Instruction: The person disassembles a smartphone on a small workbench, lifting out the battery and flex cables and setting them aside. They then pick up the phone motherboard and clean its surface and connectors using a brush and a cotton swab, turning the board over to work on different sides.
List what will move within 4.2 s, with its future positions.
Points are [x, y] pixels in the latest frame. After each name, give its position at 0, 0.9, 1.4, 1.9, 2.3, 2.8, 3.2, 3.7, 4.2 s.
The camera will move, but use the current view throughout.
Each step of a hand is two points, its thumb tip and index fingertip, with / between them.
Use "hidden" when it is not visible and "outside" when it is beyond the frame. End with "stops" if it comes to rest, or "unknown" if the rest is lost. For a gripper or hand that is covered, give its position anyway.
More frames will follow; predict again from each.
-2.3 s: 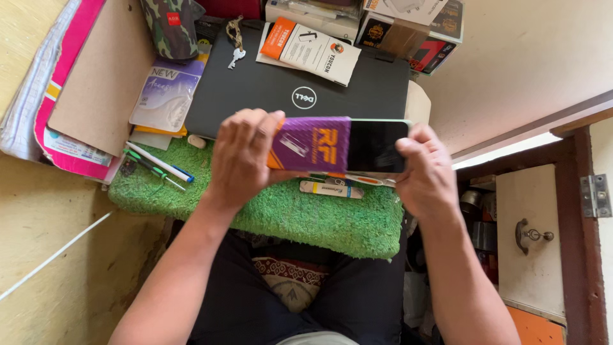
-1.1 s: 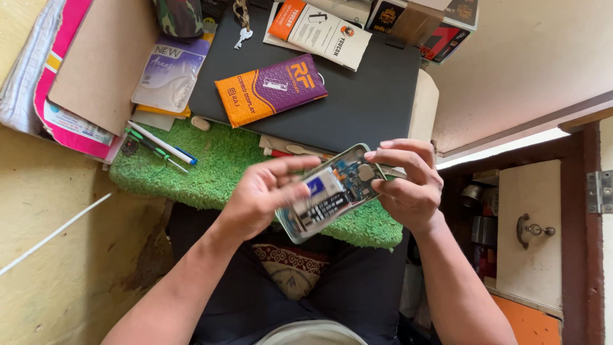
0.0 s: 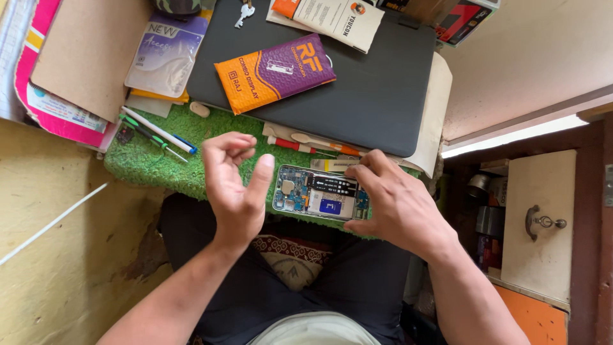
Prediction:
left hand: [267, 157]/[244, 141] [304, 176]/[299, 173] [304, 172]/[302, 172] [308, 172]/[308, 171] [307, 168]/[306, 165] [312, 172]/[315, 165] [316, 170]/[322, 158] [304, 187]/[302, 167] [300, 184]/[296, 161]
right hand: [350, 229]/[352, 171] [351, 192]/[355, 175] [352, 193]/[353, 177] [351, 193]/[354, 178] [352, 193]/[354, 176] [345, 191]/[345, 168] [324, 178]/[328, 172] [319, 183]/[322, 176] [317, 182]/[320, 174]

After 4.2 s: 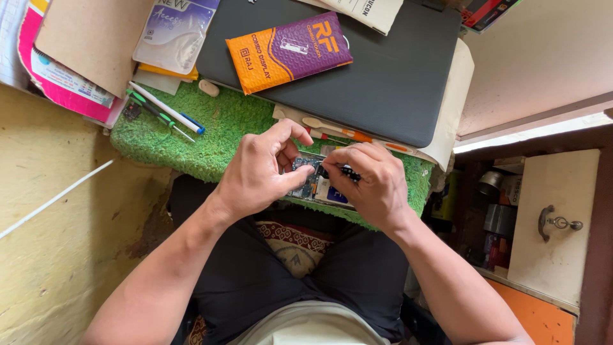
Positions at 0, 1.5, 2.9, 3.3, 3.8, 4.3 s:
black and orange flex cable: [347, 172] [347, 172] [347, 172] [347, 172] [347, 169] [330, 165]
pair of thin red and white wires: [323, 159] hidden [383, 102] stops
left hand: [311, 169]/[307, 145] [348, 215]/[358, 175] unknown
right hand: [328, 169]/[331, 160] [428, 138]/[428, 141] [420, 98]/[433, 84] [440, 97]/[458, 87] [336, 182]/[341, 160] [332, 181]/[335, 164]

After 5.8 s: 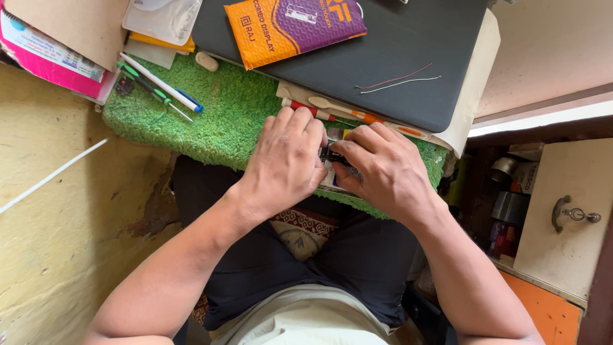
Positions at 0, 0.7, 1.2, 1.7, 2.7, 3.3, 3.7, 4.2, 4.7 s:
black and orange flex cable: [339, 156] [340, 159] [365, 153] [414, 157] [423, 87] stops
left hand: [320, 162]/[317, 141] [313, 160]/[316, 143] [311, 153]/[313, 144] [330, 164]/[319, 149] [328, 199]/[335, 136] [331, 195]/[331, 137] [331, 195]/[332, 140] [330, 196]/[330, 140] [355, 276]/[333, 253]
right hand: [337, 168]/[336, 147] [337, 171]/[337, 147] [362, 171]/[356, 154] [408, 164]/[393, 165] [424, 100]/[427, 88] [433, 97]/[443, 86] [434, 103]/[444, 90] [434, 104]/[445, 90] [435, 99]/[441, 85]

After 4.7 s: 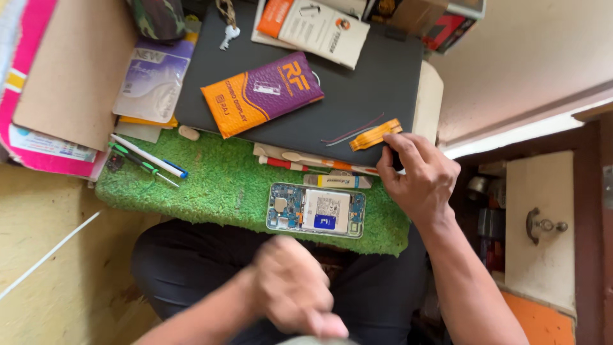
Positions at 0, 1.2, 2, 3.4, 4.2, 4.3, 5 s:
left hand: [341, 316]/[318, 296] [315, 319]/[316, 311] [318, 234]/[311, 180] [316, 230]/[302, 171] [312, 229]/[296, 172] [312, 230]/[297, 171] [305, 232]/[297, 178]
right hand: [388, 145]/[390, 135] [388, 144]/[392, 132] [387, 141]/[390, 129] [340, 229]/[364, 174] [341, 232]/[370, 164] [341, 232]/[370, 164] [341, 231]/[365, 171]

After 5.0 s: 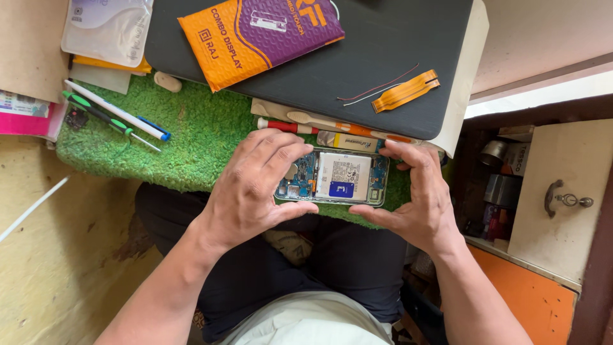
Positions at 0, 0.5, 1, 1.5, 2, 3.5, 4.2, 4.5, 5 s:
white phone battery with blue sticker: [343, 177] [343, 177] [343, 177] [343, 177] [343, 177] [344, 187] [329, 161] [298, 73] [307, 68]
flat metal pry tool with label: [355, 142] [355, 142] [360, 149] [461, 162] [416, 166] [406, 151] [428, 159] [425, 162] [427, 165]
left hand: [314, 213]/[308, 150] [322, 215]/[317, 161] [321, 212]/[319, 161] [325, 212]/[322, 160] [325, 211]/[321, 157] [327, 211]/[333, 150] [309, 170]/[294, 144] [292, 91]/[264, 67] [303, 90]/[265, 51]
right hand: [354, 209]/[392, 143] [358, 210]/[384, 149] [389, 160]/[383, 142] [418, 170]/[433, 159] [392, 167]/[389, 159] [382, 165]/[386, 152] [405, 163]/[411, 152] [405, 167]/[411, 156] [407, 169]/[412, 157]

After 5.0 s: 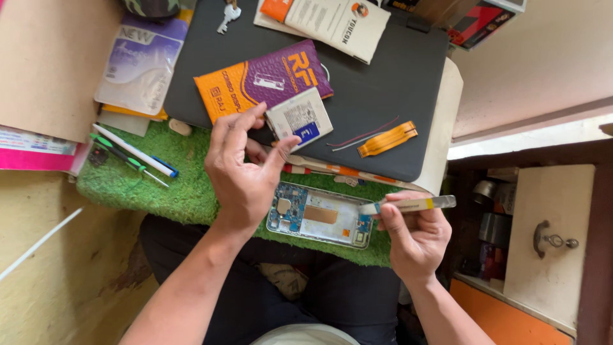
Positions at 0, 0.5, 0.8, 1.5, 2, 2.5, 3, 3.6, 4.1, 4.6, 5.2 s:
opened smartphone: [320, 215] [320, 215] [320, 215] [322, 214] [321, 214] [322, 214] [308, 211] stops
white phone battery with blue sticker: [300, 120] [303, 122] [318, 128] stops
flat metal pry tool with label: [408, 205] [424, 202] [427, 203] [426, 194] [423, 198] [424, 204] [401, 221] [378, 248] [375, 246] stops
left hand: [295, 139]/[263, 108] [307, 152]/[281, 112] [325, 163]/[295, 129] [353, 256]/[364, 208] [348, 258]/[362, 210] [349, 254]/[361, 210] [348, 239]/[345, 192] [343, 241]/[339, 191] stops
right hand: [390, 208]/[394, 198] [407, 205]/[410, 196] [411, 204]/[413, 196] [413, 195]/[418, 182] [405, 199]/[415, 189] [404, 202]/[417, 194] [378, 227]/[391, 211] [359, 239]/[359, 231] [358, 240]/[359, 229] [357, 238]/[355, 230] [355, 234]/[358, 227]

